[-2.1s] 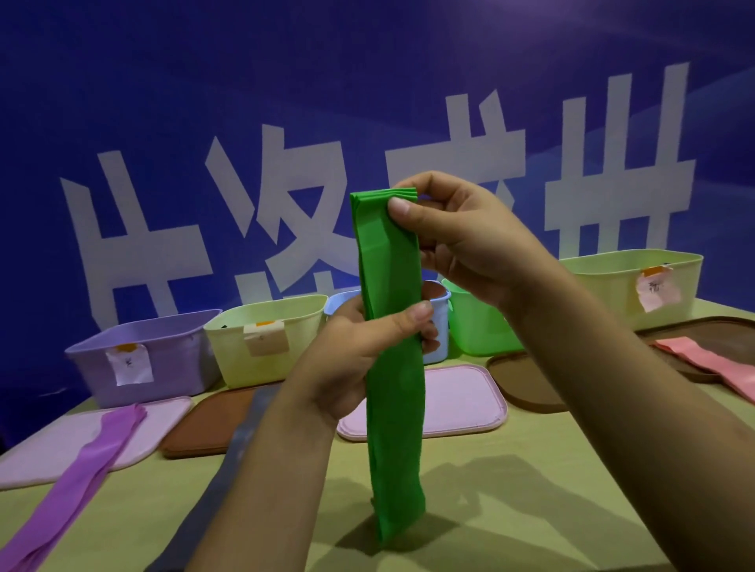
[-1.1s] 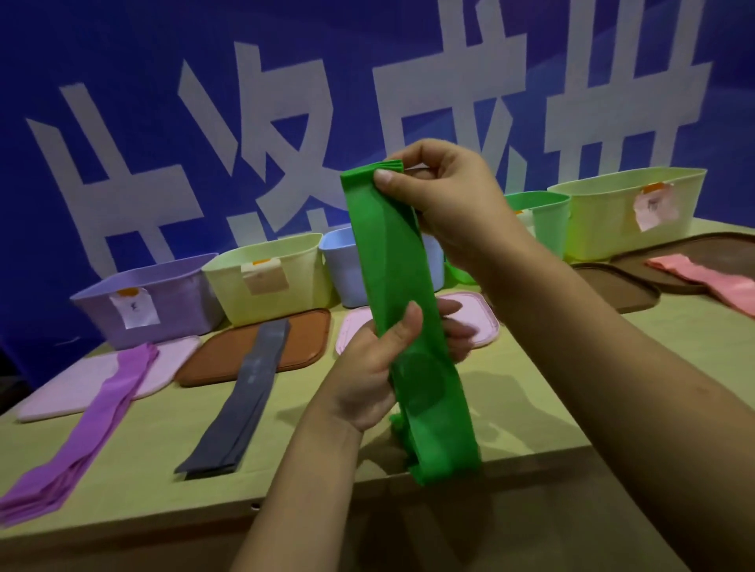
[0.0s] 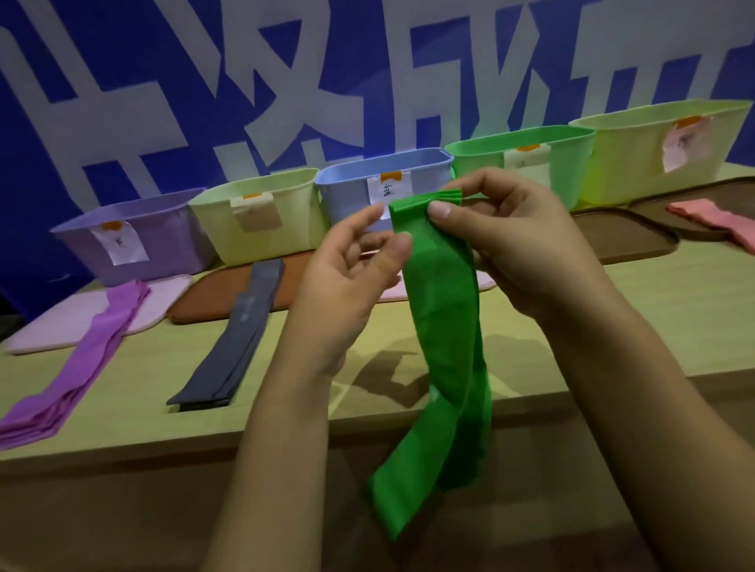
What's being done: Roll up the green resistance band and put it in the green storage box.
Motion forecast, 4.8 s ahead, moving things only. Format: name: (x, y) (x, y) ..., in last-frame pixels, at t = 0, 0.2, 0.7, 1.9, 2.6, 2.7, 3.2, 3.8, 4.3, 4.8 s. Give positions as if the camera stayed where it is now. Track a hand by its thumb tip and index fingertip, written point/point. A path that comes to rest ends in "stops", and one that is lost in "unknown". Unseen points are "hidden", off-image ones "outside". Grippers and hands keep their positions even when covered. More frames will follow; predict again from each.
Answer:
green resistance band: (451, 354) (443, 339) (429, 332) (441, 334) (429, 325) (422, 316) (409, 254) (393, 204) (396, 268) (406, 256)
left hand: (416, 235)/(392, 210) (419, 238)/(418, 220) (415, 263)/(409, 247) (429, 237)/(450, 256) (441, 240)/(445, 229) (441, 218)/(458, 219) (431, 159)/(452, 156) (412, 60)/(446, 76) (375, 66)/(430, 150) (399, 111)/(462, 141)
right hand: (432, 210)/(438, 200) (438, 237)/(434, 225) (444, 262)/(424, 244) (452, 255)/(433, 229) (430, 228)/(425, 217) (433, 204)/(424, 196) (434, 57)/(412, 41) (394, 4)/outside (403, 101)/(395, 105) (427, 94)/(381, 139)

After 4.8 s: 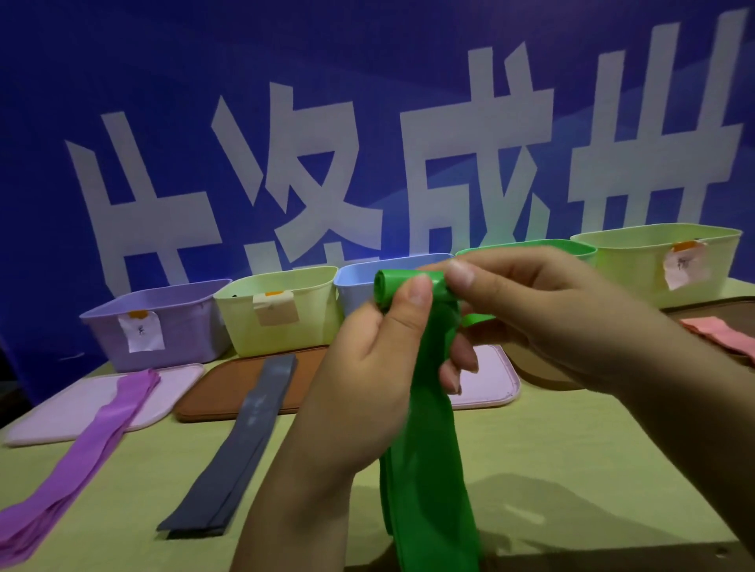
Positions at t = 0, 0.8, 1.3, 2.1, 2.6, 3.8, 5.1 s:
green resistance band: (429, 419) (446, 405) (432, 435) (460, 516) (466, 426) (459, 457) (439, 486)
left hand: (425, 283)/(481, 309) (464, 287)/(493, 314) (409, 281)/(485, 350) (439, 407)/(485, 369) (516, 424)/(541, 455) (485, 380)/(519, 387) (456, 404)/(480, 384)
right hand: (451, 277)/(407, 302) (443, 254)/(417, 234) (423, 314)/(409, 286) (445, 387)/(426, 383) (456, 332)/(440, 313) (463, 335)/(423, 303) (450, 385)/(423, 372)

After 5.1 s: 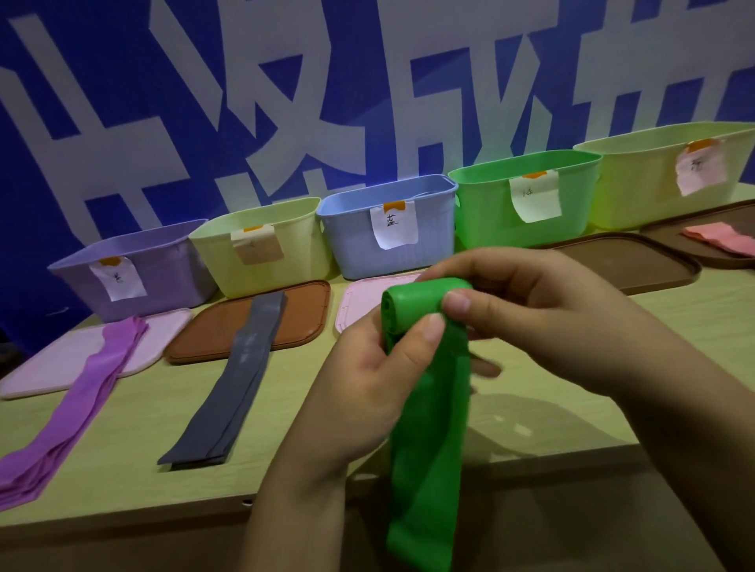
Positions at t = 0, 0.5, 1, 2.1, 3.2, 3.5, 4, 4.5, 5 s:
green resistance band: (434, 401) (454, 354) (437, 342) (439, 377) (424, 333) (428, 336) (436, 373) (442, 357) (442, 323)
left hand: (450, 316)/(478, 293) (466, 298)/(495, 305) (409, 279)/(475, 320) (439, 295)/(476, 283) (380, 286)/(468, 336) (406, 269)/(461, 348) (442, 326)/(477, 311) (459, 330)/(484, 316) (468, 316)/(486, 349)
right hand: (443, 296)/(413, 287) (437, 250)/(435, 214) (425, 284)/(426, 243) (461, 281)/(425, 310) (424, 281)/(407, 257) (426, 313)/(410, 269) (444, 309)/(414, 287) (442, 294)/(422, 255) (464, 268)/(450, 237)

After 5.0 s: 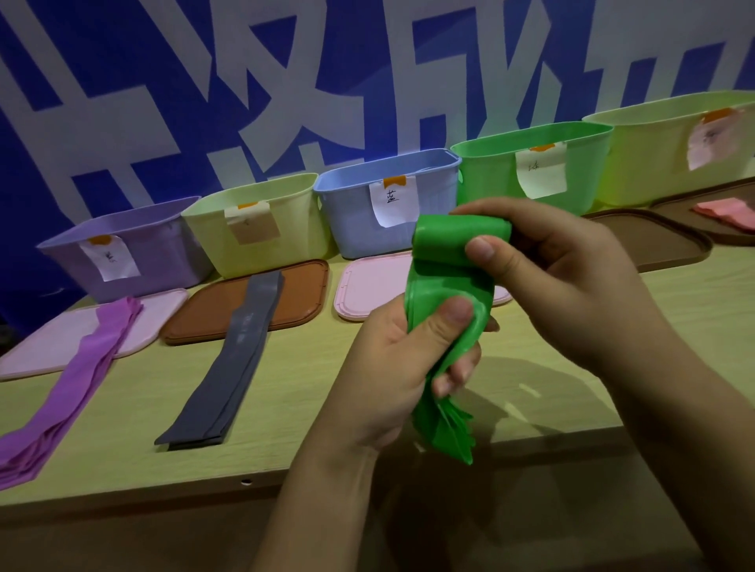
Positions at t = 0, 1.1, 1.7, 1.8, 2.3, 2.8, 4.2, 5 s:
green resistance band: (446, 301) (434, 338) (453, 280) (460, 277) (460, 298) (437, 304) (459, 296) (442, 304)
left hand: (474, 292)/(491, 327) (452, 298)/(475, 316) (488, 314)/(505, 316) (491, 319)/(505, 315) (489, 333)/(503, 343) (417, 268)/(468, 327) (454, 308)/(469, 313) (407, 256)/(461, 301)
right hand: (470, 241)/(456, 208) (459, 277)/(423, 296) (476, 237)/(458, 200) (483, 224)/(469, 194) (470, 280)/(458, 232) (444, 322)/(429, 268) (458, 318)/(446, 261) (440, 330)/(423, 275)

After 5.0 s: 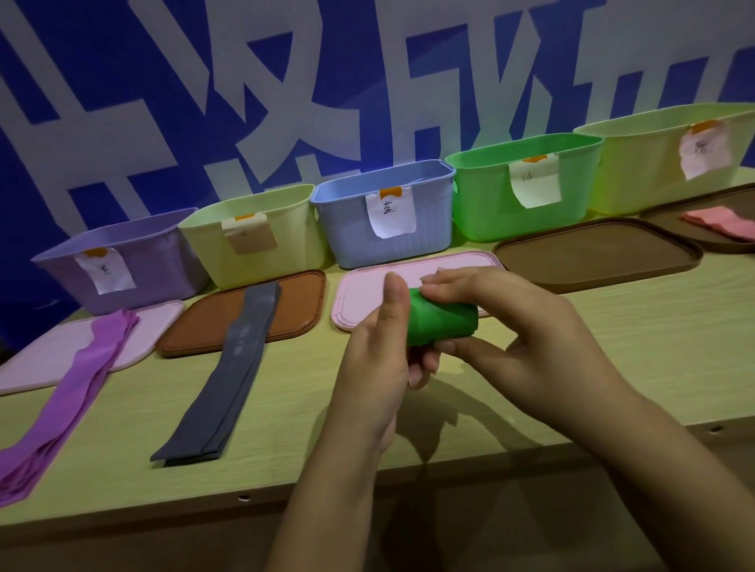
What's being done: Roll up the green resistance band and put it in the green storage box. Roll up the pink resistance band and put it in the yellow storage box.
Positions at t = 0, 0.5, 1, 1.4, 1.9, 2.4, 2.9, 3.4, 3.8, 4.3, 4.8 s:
green resistance band: (440, 316) (451, 337) (461, 319) (450, 333) (472, 300) (487, 200) (499, 81) (511, 88) (504, 191) (510, 190) (510, 190)
left hand: (404, 269)/(459, 313) (482, 355)/(474, 301) (441, 286)/(447, 318) (447, 295)/(442, 307) (445, 264)/(458, 295) (460, 192)/(483, 213) (473, 85)/(514, 112) (443, 101)/(469, 121) (453, 130)/(475, 142) (452, 121)/(475, 134) (615, 100)/(651, 116)
right hand: (437, 342)/(420, 288) (454, 257)/(448, 323) (461, 297)/(476, 314) (467, 281)/(468, 332) (485, 262)/(500, 299) (487, 211)/(481, 172) (489, 99)/(503, 56) (504, 95)/(515, 89) (508, 200)/(507, 191) (518, 190)/(508, 172) (743, 67)/(750, 58)

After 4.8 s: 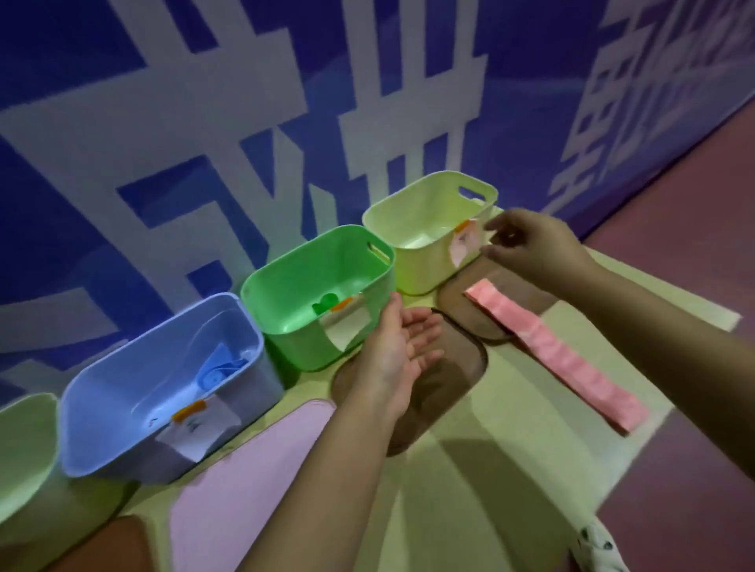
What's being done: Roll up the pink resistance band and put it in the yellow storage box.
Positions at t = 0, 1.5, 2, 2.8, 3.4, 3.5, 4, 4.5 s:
pink resistance band: (554, 351) (515, 309) outside hidden outside outside outside outside
left hand: (399, 294)/(432, 314) (475, 279)/(479, 280) (405, 513)/(403, 547) unknown
right hand: (483, 250)/(484, 232) (523, 320)/(530, 277) (402, 447)/(411, 376) unknown

